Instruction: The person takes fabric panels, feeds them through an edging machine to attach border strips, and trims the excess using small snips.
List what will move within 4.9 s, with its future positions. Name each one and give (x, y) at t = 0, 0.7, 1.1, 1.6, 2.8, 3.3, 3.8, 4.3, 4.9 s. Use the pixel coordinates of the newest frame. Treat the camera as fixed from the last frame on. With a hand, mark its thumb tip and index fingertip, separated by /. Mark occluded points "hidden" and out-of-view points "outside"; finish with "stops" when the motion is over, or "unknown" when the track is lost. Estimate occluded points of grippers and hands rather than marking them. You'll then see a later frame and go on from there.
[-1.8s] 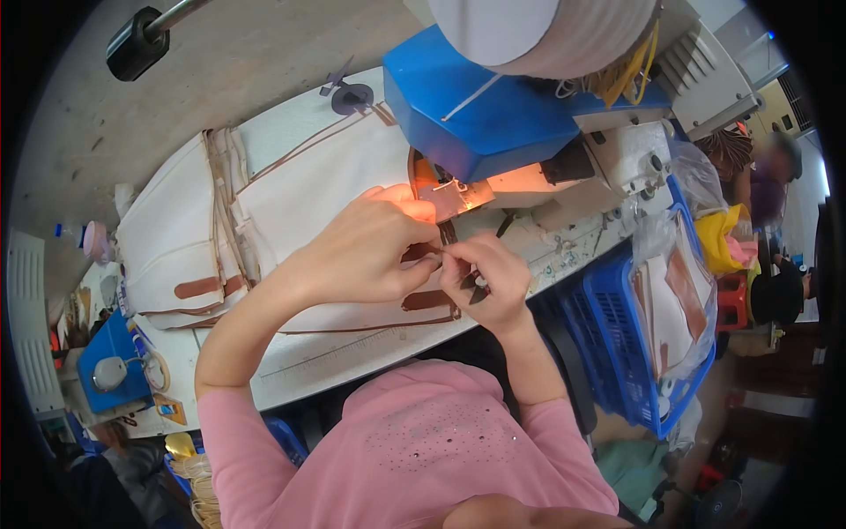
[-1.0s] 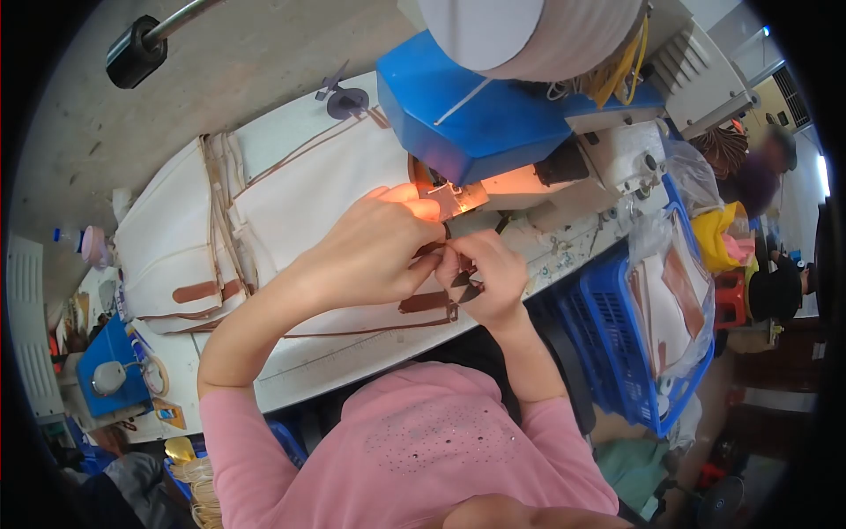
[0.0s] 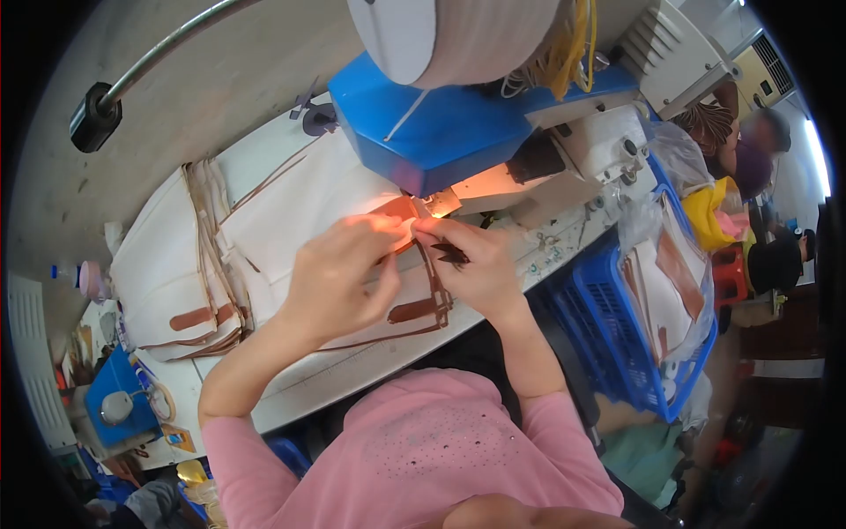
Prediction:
small thread snips: (452, 254) (463, 240) (451, 225) (454, 246) (449, 249) (439, 256) (437, 252) (435, 252) (440, 266)
left hand: (386, 265)/(395, 232) (392, 253)/(402, 226) (384, 250)/(406, 220) (379, 245)/(397, 206) (377, 237)/(393, 204) (378, 241)/(393, 215) (378, 238)/(391, 215) (375, 236)/(387, 214) (372, 223)/(388, 198)
right hand: (434, 246)/(426, 227) (425, 231)/(438, 220) (429, 219)/(437, 211) (433, 225)/(429, 207) (431, 241)/(423, 200) (430, 247)/(418, 207) (430, 252)/(417, 198) (424, 248)/(417, 200) (432, 267)/(422, 214)

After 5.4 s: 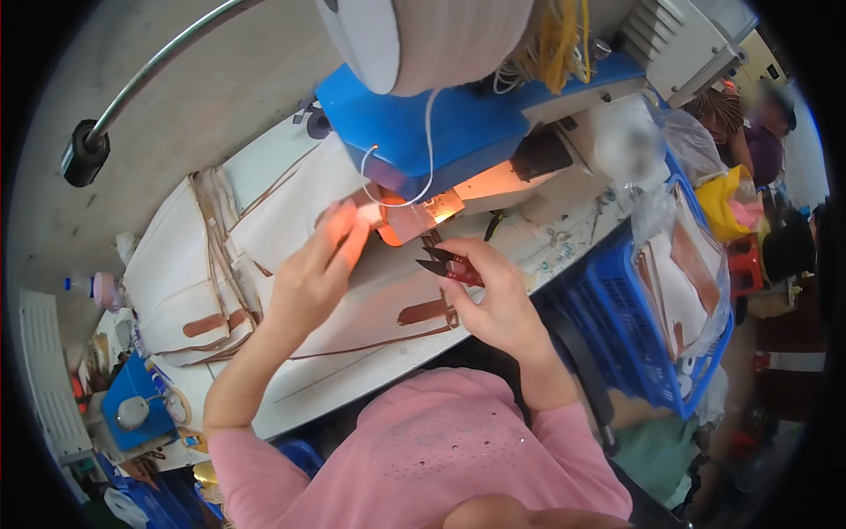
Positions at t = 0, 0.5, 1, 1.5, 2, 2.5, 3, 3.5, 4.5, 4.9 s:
small thread snips: (451, 267) (441, 292) (457, 302) (450, 298) (428, 305) (407, 310) (417, 318) (420, 319) (434, 314) (418, 318)
white fabric panel with brown tab: (304, 214) (314, 243) (323, 255) (330, 258) (335, 280) (352, 264) (364, 274) (335, 256) (358, 281) (338, 279)
left hand: (334, 245)/(359, 223) (371, 308)/(388, 295) (380, 321)/(400, 316) (390, 324)/(406, 317) (386, 315)/(402, 319) (375, 317)/(399, 317) (401, 327)/(404, 314) (367, 299)/(356, 304) (417, 343)/(428, 333) (396, 328)/(410, 335)
right hand: (444, 280)/(442, 250) (404, 299)/(405, 300) (419, 313)/(417, 319) (417, 313)/(421, 314) (413, 327)/(421, 329) (403, 329)/(405, 329) (410, 330)/(418, 334) (416, 334)/(416, 332) (416, 336)/(412, 335) (405, 333)/(410, 332)

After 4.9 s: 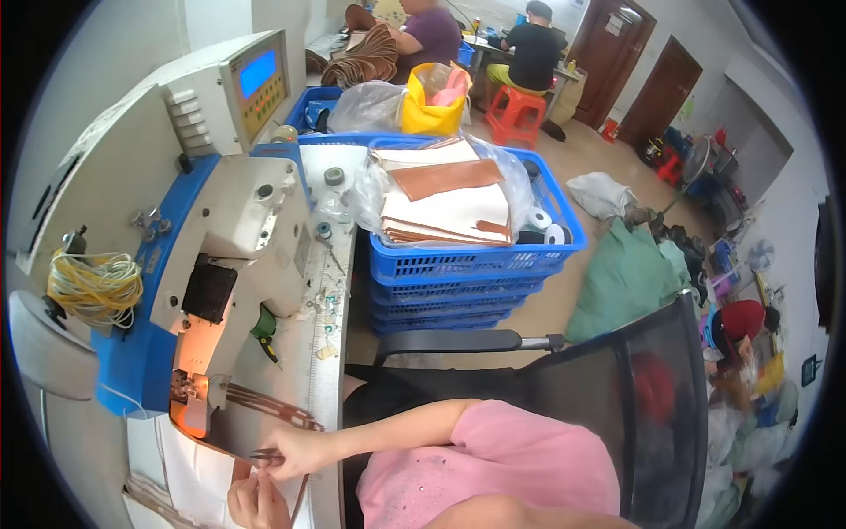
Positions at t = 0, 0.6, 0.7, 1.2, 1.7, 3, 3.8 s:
small thread snips: (267, 458) (269, 458) (269, 460) (265, 444) (263, 439) (262, 462) (304, 420)
white fabric panel with brown tab: (201, 479) (181, 478) (176, 470) (179, 485) (182, 487) (175, 507) (204, 475)
left hand: (259, 475)/(263, 473) (257, 478)/(254, 474) (255, 481)/(253, 479) (253, 483)/(250, 481) (245, 490)/(226, 478) outside (186, 508)/(173, 500)
right hand: (270, 473)/(274, 469) (266, 474)/(268, 472) (263, 475)/(264, 474) (258, 469)/(259, 471) (259, 463)/(259, 463) (265, 473)/(270, 472) (308, 431)/(314, 423)

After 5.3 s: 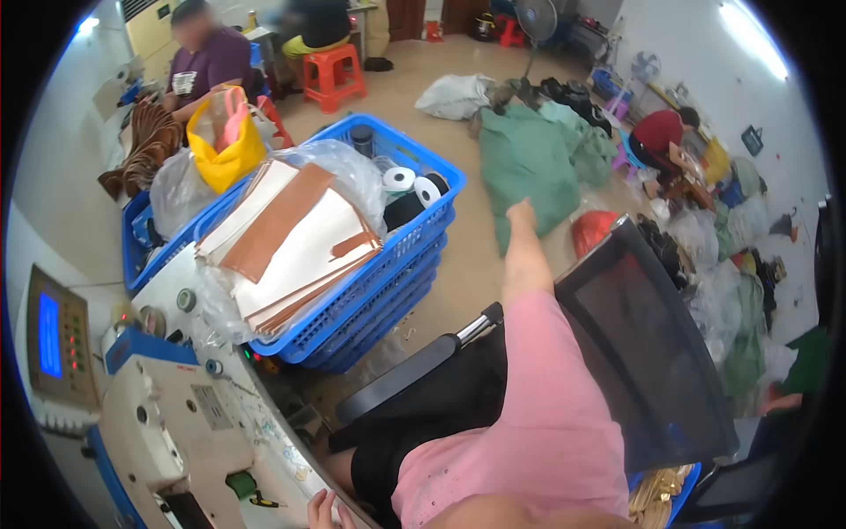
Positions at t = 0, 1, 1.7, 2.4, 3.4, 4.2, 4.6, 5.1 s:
left hand: (339, 508)/(328, 494) (358, 504)/(350, 490) stops
right hand: (514, 211)/(531, 198) (289, 346)/(293, 341) (318, 416)/(322, 408) stops

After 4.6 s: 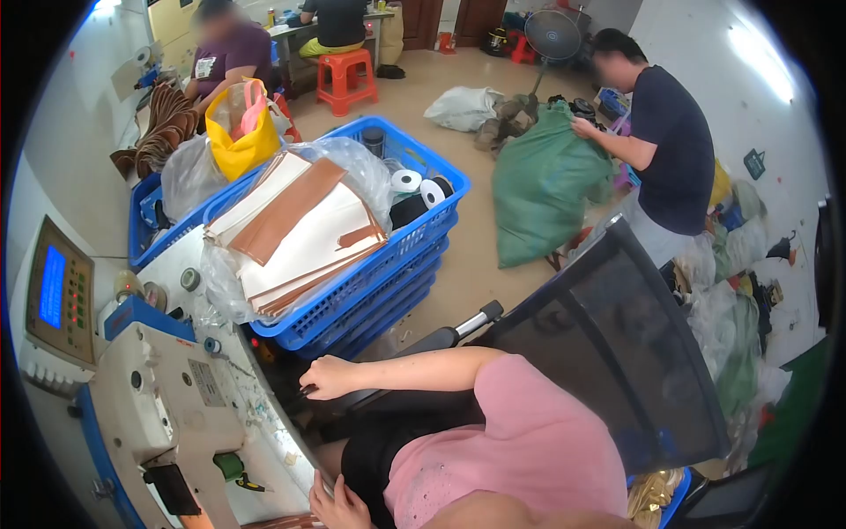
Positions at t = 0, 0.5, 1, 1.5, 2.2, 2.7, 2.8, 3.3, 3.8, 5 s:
small thread snips: (308, 389) (307, 389) (308, 389) (309, 391) (310, 393) (302, 395) (302, 397) (299, 400) hidden outside
left hand: (344, 488)/(342, 479) (344, 485)/(342, 477) (343, 487)/(342, 478) (344, 492)/(340, 481) (349, 505)/(349, 498) outside outside unknown
right hand: (310, 394)/(314, 388) (311, 395)/(314, 390) (309, 394)/(314, 389) (311, 396)/(316, 390) (311, 399)/(316, 393) (298, 401)/(306, 395) (297, 404)/(305, 397) (298, 407)/(305, 400) (284, 456)/(293, 452) outside

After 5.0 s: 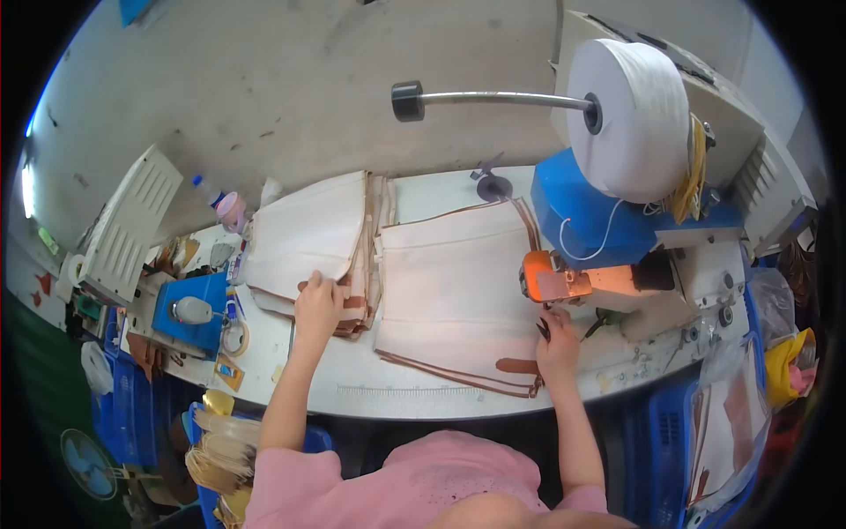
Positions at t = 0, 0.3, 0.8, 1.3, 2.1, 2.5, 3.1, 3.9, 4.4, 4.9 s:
small thread snips: (545, 331) (544, 338) (549, 360) (534, 359) (529, 327) (524, 333) (524, 313) (534, 352) (516, 355) (650, 394)
white fabric panel with brown tab: (307, 235) (307, 237) (308, 235) (405, 320) (448, 352) stops
left hand: (336, 285)/(327, 285) (325, 278)/(321, 283) (313, 274)/(312, 279) (482, 372)/(479, 383) (493, 361)/(505, 337) stops
right hand: (546, 335)/(542, 313) (546, 342)/(540, 322) (547, 361)/(542, 340) (512, 352)/(506, 354) (520, 326)/(522, 313) (528, 335)/(522, 322) (514, 311)/(517, 304) (528, 354)/(525, 344) (518, 359)/(520, 349) (645, 388)/(649, 391)

